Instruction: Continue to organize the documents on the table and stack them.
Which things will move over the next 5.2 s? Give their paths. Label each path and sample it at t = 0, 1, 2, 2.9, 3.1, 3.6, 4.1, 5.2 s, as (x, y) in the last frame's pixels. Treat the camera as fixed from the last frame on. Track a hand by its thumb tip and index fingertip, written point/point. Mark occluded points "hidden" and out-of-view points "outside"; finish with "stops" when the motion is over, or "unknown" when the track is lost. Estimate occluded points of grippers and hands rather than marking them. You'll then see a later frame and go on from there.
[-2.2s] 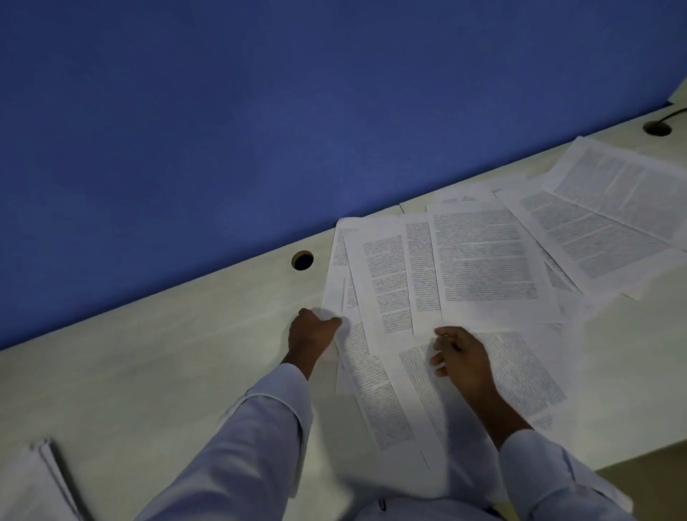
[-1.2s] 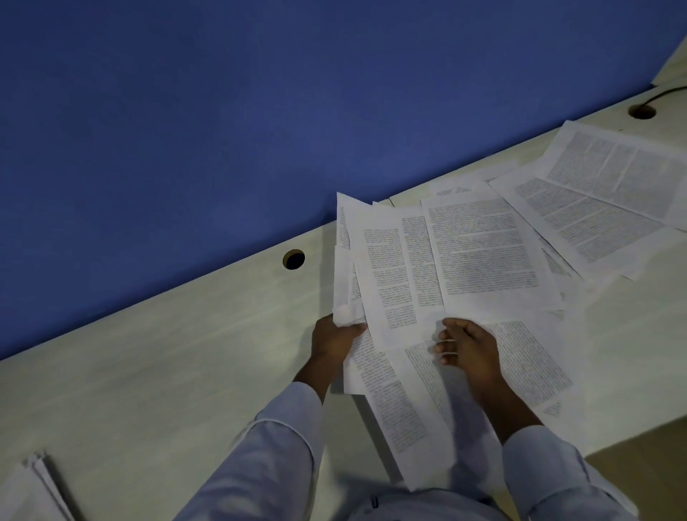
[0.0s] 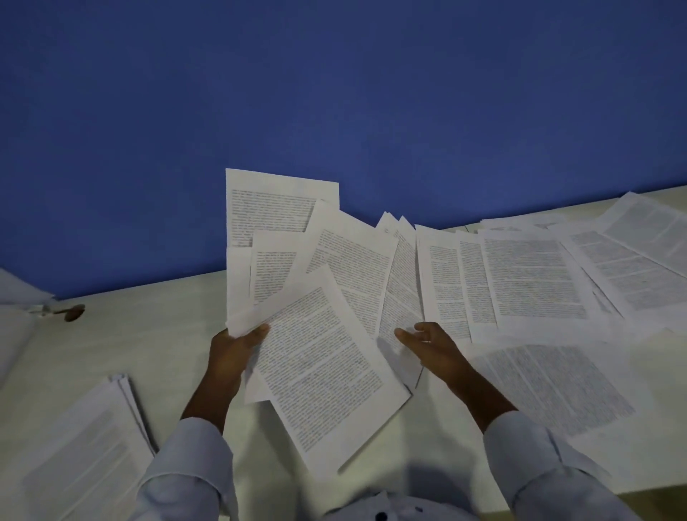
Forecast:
stack of printed papers: (317, 322) (304, 425) (306, 407) (310, 397) (312, 397) (302, 398) (285, 381) (270, 399)
left hand: (267, 329)/(260, 320) (251, 426)/(262, 424) (266, 408)/(278, 405) (261, 396)/(255, 396) (262, 398)/(266, 392) (266, 399)/(269, 390) (253, 397)/(260, 387) (249, 413)/(251, 406)
right hand: (397, 330)/(413, 325) (365, 401)/(358, 397) (335, 381)/(341, 380) (356, 368)/(366, 352) (360, 365)/(369, 358) (363, 366)/(364, 373) (347, 338)/(345, 344) (418, 293)/(414, 293)

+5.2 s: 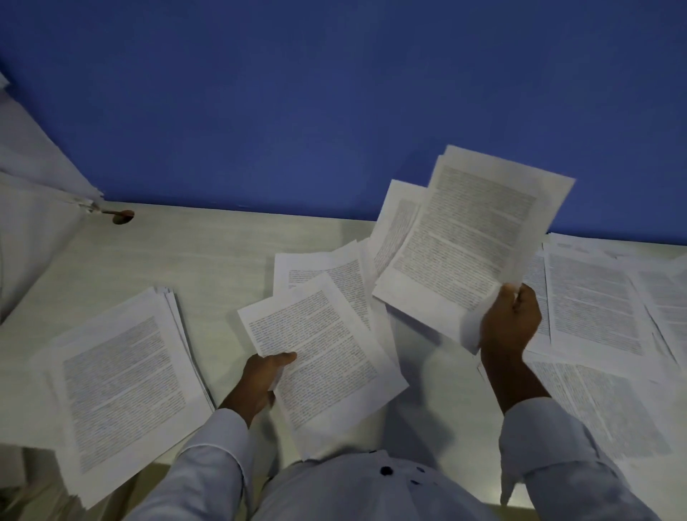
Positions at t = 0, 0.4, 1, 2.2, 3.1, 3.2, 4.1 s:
stack of printed papers: (327, 349) (327, 363) (352, 354) (340, 359) (362, 350) (364, 353) (355, 351)
left hand: (297, 356)/(296, 350) (302, 362)/(301, 354) (296, 340)/(297, 341) (306, 351)/(306, 340) (325, 344)/(326, 348) (339, 362)/(338, 365) (338, 344)/(338, 343)
right hand: (510, 286)/(501, 286) (483, 304)/(474, 301) (400, 387)/(399, 392) (394, 317)/(398, 325) (426, 349)/(426, 348) (420, 355)/(419, 354) (384, 330)/(385, 322)

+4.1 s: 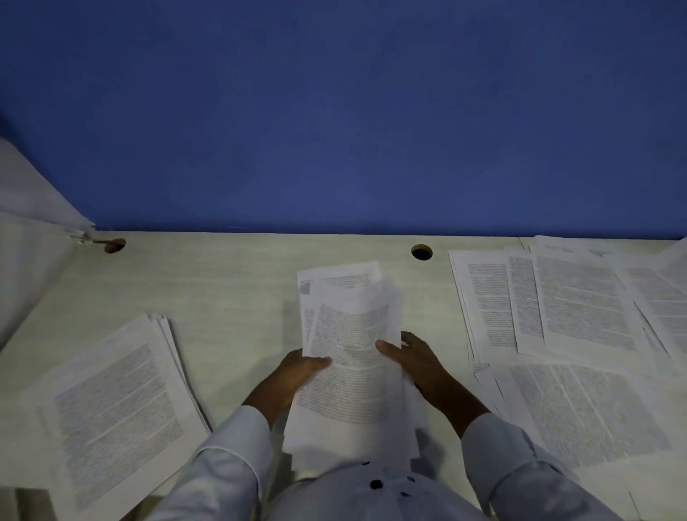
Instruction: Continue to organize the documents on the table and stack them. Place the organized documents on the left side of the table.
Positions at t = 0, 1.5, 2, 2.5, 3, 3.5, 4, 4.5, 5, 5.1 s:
stack of printed papers: (350, 365) (310, 242) (314, 345) (278, 377) (168, 416) (147, 418) (128, 409) stops
single printed sheet: hidden (333, 335) (333, 335) (333, 335) (333, 335) (333, 335) (326, 323) (326, 322) (343, 328) (359, 331)
left hand: (333, 360)/(333, 358) (293, 264)/(281, 250) (270, 321)/(282, 318) (228, 383)/(239, 375) (99, 431)/(97, 417) (58, 448)/(56, 444) (204, 364)/(206, 352) (302, 345)/(279, 337) (329, 347)/(325, 348) (338, 357)/(339, 346)
right hand: (376, 342)/(378, 334) (393, 268)/(373, 269) (343, 316)/(330, 312) (293, 345)/(291, 341) (191, 410)/(181, 398) (237, 398)/(233, 387) (346, 346)/(384, 341) (348, 363)/(392, 348) (392, 381)/(404, 360) (422, 376)/(431, 360)

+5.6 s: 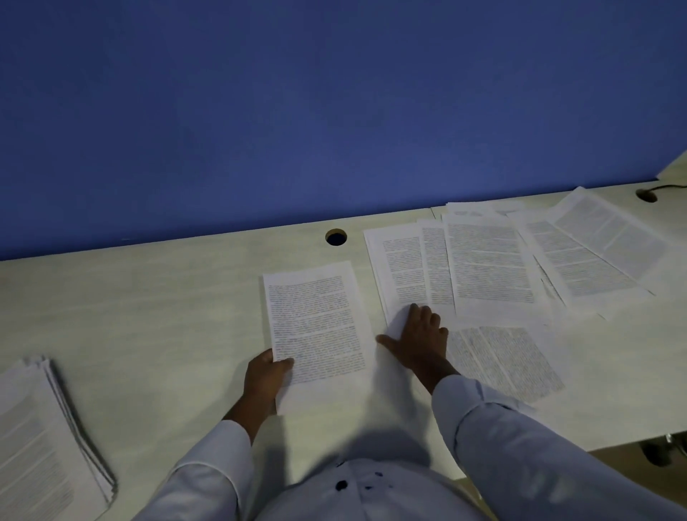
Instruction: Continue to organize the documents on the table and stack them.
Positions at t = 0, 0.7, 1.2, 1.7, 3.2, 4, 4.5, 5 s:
single printed sheet: (319, 333) (326, 332) (326, 376) hidden hidden hidden hidden hidden
stack of printed papers: (401, 274) (412, 274) (354, 305) (331, 307) (296, 296) (250, 241) (253, 244) (212, 300)
left hand: (292, 363)/(292, 349) (321, 360)/(319, 348) (352, 341)/(345, 340) (312, 340)/(304, 332) (243, 319)/(242, 294) (210, 279)/(189, 256) (228, 299)/(212, 284) (181, 352)/(171, 337)
right hand: (377, 336)/(415, 307) (424, 317)/(427, 317) (369, 352)/(378, 351) (414, 340)/(419, 324) (314, 317)/(315, 301) (343, 277)/(325, 279) (317, 278)/(292, 288) (289, 309)/(298, 295)

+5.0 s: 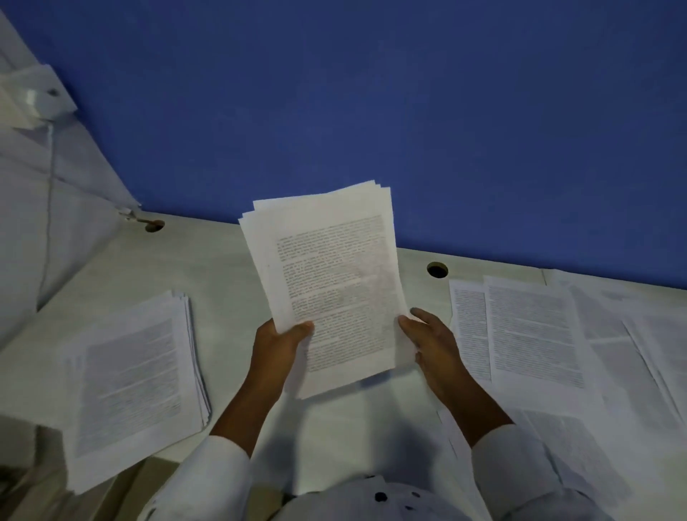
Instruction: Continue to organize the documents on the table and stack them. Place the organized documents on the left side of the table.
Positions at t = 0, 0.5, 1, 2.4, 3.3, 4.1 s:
stack of printed papers: (331, 290) (261, 344) (142, 384) hidden hidden hidden
stack of printed papers: (564, 451) (564, 451) (564, 451) (564, 451) (553, 467) outside
left hand: (311, 322)/(306, 307) (228, 362)/(222, 346) (95, 401)/(97, 388) (379, 383)/(379, 377) (462, 415)/(463, 406) (507, 412)/(488, 397)
right hand: (401, 317)/(406, 309) (304, 369)/(299, 356) (192, 401)/(186, 390) (531, 492)/(559, 507) outside outside

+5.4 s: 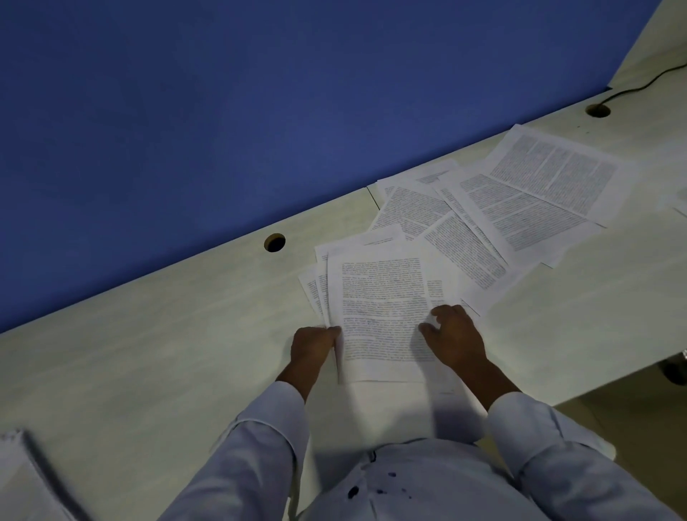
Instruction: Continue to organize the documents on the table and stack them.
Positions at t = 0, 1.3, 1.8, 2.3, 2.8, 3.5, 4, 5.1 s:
stack of printed papers: (384, 312) (394, 329) (395, 332) (396, 334) (402, 333) (404, 342) (349, 349) (42, 403)
left hand: (340, 330)/(337, 339) (362, 342)/(352, 334) (369, 350)/(359, 337) (368, 345)/(353, 335) (379, 340)/(372, 329) (374, 353)/(371, 344) (305, 376)/(302, 352) outside
right hand: (421, 321)/(432, 310) (440, 326)/(447, 347) (436, 333)/(451, 331) (440, 344)/(450, 339) (437, 339)/(462, 335) (438, 345)/(440, 337) (373, 374)/(365, 354) (174, 413)/(171, 395)

